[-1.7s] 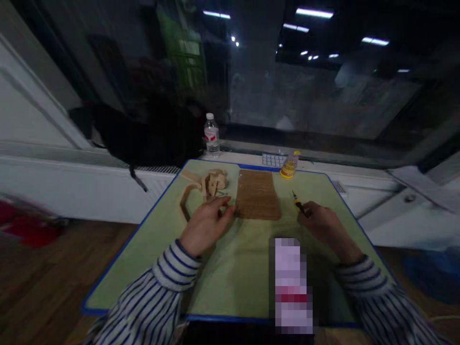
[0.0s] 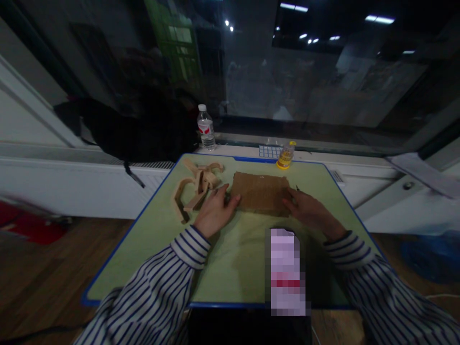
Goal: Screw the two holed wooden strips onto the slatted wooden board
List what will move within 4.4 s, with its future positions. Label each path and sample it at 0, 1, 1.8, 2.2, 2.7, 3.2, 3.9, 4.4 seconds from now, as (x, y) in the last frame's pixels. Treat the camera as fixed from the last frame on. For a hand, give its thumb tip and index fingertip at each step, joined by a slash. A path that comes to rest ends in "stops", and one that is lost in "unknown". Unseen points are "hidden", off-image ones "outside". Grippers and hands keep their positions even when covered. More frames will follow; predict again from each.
brown slatted wooden board: (260, 193) (263, 199) (258, 202) stops
curved wooden strip with two holes: (199, 194) (199, 194) (199, 194) (196, 187) (186, 180) (214, 177) (246, 183) (265, 193)
left hand: (239, 197)/(231, 187) (242, 204)/(237, 203) (177, 206)/(176, 206) (200, 214)/(199, 205) (186, 201)/(188, 197) (203, 203)/(208, 206) (223, 212)/(230, 205) (234, 215)/(233, 202)
right hand: (285, 201)/(286, 191) (305, 211)/(307, 210) (273, 213)/(271, 204) (233, 194)/(231, 189) (227, 194)/(226, 191) (209, 185)/(217, 166) (242, 174)/(243, 165) (268, 170)/(269, 168)

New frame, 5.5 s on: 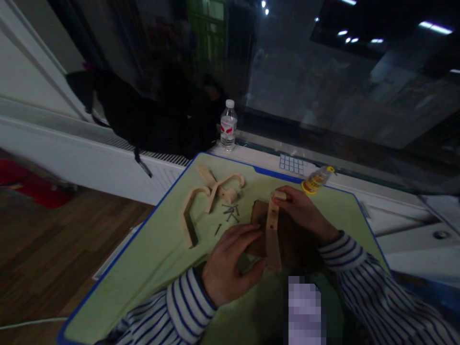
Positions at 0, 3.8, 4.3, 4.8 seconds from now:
right hand: (273, 199)/(272, 197) (274, 208)/(266, 198) (278, 206)/(272, 195) (276, 205)/(269, 196)

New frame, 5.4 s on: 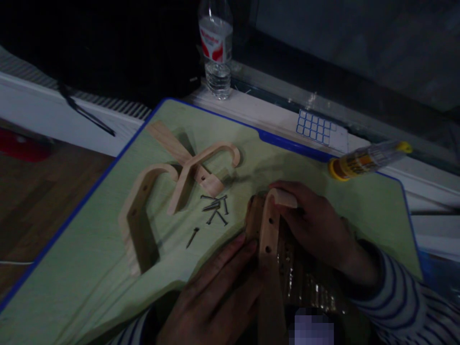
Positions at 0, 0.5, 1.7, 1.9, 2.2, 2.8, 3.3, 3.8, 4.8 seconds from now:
left hand: (244, 297)/(269, 273) (245, 296)/(266, 268) (236, 287)/(264, 269) (237, 287)/(266, 266) (237, 288)/(265, 267) (242, 294)/(263, 266) (227, 298)/(253, 261) (191, 248)/(193, 225) (219, 230)/(222, 226)
right hand: (280, 204)/(270, 190) (281, 201)/(271, 188) (283, 202)/(270, 188) (283, 200)/(269, 186) (281, 202)/(269, 183) (278, 202)/(271, 179) (274, 215)/(282, 171) (320, 254)/(334, 202) (323, 298)/(304, 256)

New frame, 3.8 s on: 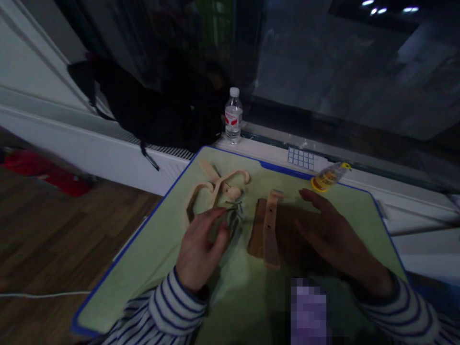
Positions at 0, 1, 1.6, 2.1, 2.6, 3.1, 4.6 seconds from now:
dark metal screw: hidden hidden hidden (261, 215) (281, 210) hidden hidden
left hand: (224, 226)/(225, 213) (238, 223)/(238, 223) (240, 216)/(242, 220) (262, 219)/(259, 215) (275, 215)/(273, 210) (254, 228)/(268, 215) (257, 234)/(271, 223)
right hand: (300, 226)/(303, 195) (304, 251)/(292, 232) (306, 256)/(294, 234) (307, 251)/(293, 236) (296, 216)/(286, 210) (285, 209)/(279, 203) (278, 214)/(271, 210)

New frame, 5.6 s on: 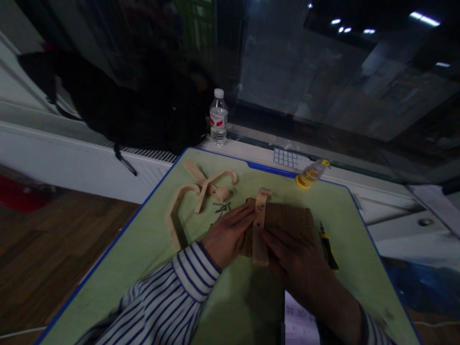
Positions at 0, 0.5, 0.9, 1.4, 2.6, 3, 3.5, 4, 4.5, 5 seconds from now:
yellow and black screwdriver: (328, 248) (328, 248) (333, 251) (342, 244) (350, 243) (353, 271) (344, 267) (329, 201) (292, 195) (289, 194)
left hand: (245, 230)/(259, 215) (244, 230)/(259, 214) (242, 221)/(252, 207) (244, 202)/(244, 197) (250, 204)/(251, 201) (247, 210)/(246, 204) (253, 209)/(252, 201) (268, 208)/(266, 203) (268, 209)/(270, 205) (267, 209)/(269, 206)
right hand: (269, 257)/(257, 236) (272, 258)/(262, 235) (330, 261)/(337, 253) (347, 254)/(348, 247) (357, 220)/(352, 207) (342, 232)/(332, 223) (328, 236)/(320, 227) (331, 197)/(331, 180) (298, 190)/(299, 176) (295, 189)/(296, 175)

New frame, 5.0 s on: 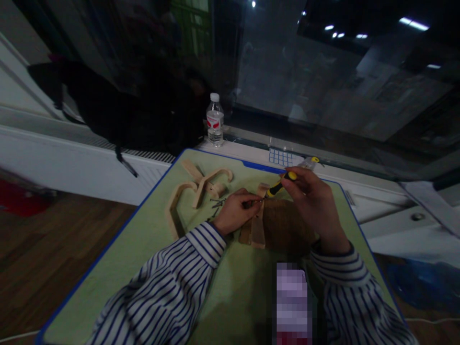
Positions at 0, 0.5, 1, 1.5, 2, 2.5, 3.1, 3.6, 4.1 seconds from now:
yellow and black screwdriver: (278, 187) (274, 183) (270, 182) (272, 183) (269, 183) (273, 183) (272, 183) (274, 184) (275, 181)
left hand: (260, 204)/(263, 202) (260, 204)/(263, 203) (261, 203)/(262, 203) (261, 203)/(262, 202) (260, 204)/(263, 202) (261, 204)/(263, 202) (261, 203)/(263, 201) (256, 190)/(259, 187) (265, 195)/(269, 190)
right hand: (283, 183)/(285, 170) (276, 182)/(276, 164) (272, 187)/(271, 164) (270, 187)/(273, 168) (268, 189)/(268, 168) (270, 187)/(276, 167) (269, 189)/(267, 167) stops

